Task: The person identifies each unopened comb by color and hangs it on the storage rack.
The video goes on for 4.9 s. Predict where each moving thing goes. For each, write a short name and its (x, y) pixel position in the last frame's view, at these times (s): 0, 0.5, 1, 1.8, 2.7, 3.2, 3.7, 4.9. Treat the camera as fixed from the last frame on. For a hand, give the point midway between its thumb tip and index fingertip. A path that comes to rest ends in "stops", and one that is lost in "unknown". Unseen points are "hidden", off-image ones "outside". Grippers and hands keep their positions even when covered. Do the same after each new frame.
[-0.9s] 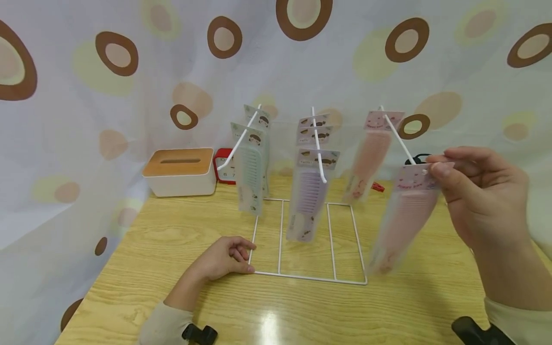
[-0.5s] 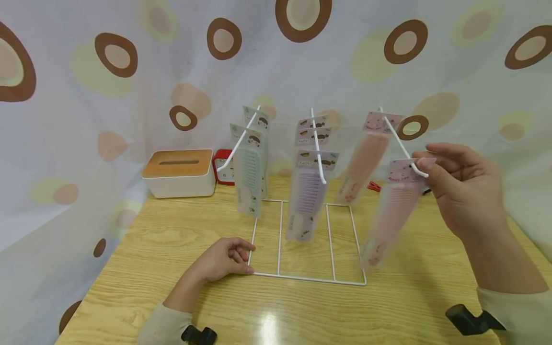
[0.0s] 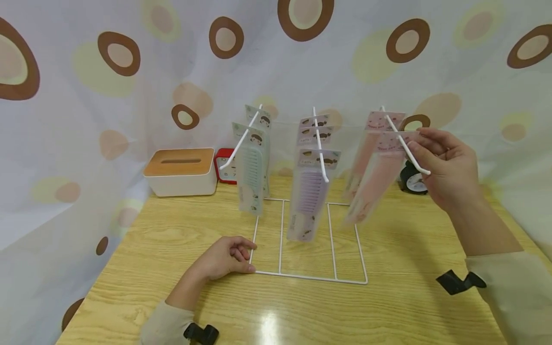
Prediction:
packaged pink comb: hidden hidden (484, 250) (485, 254) (478, 254) (469, 252) (442, 241) (410, 224)
right hand: (414, 140) (417, 139) (432, 166) (451, 212) (450, 219) (446, 207) (451, 187) (430, 183)

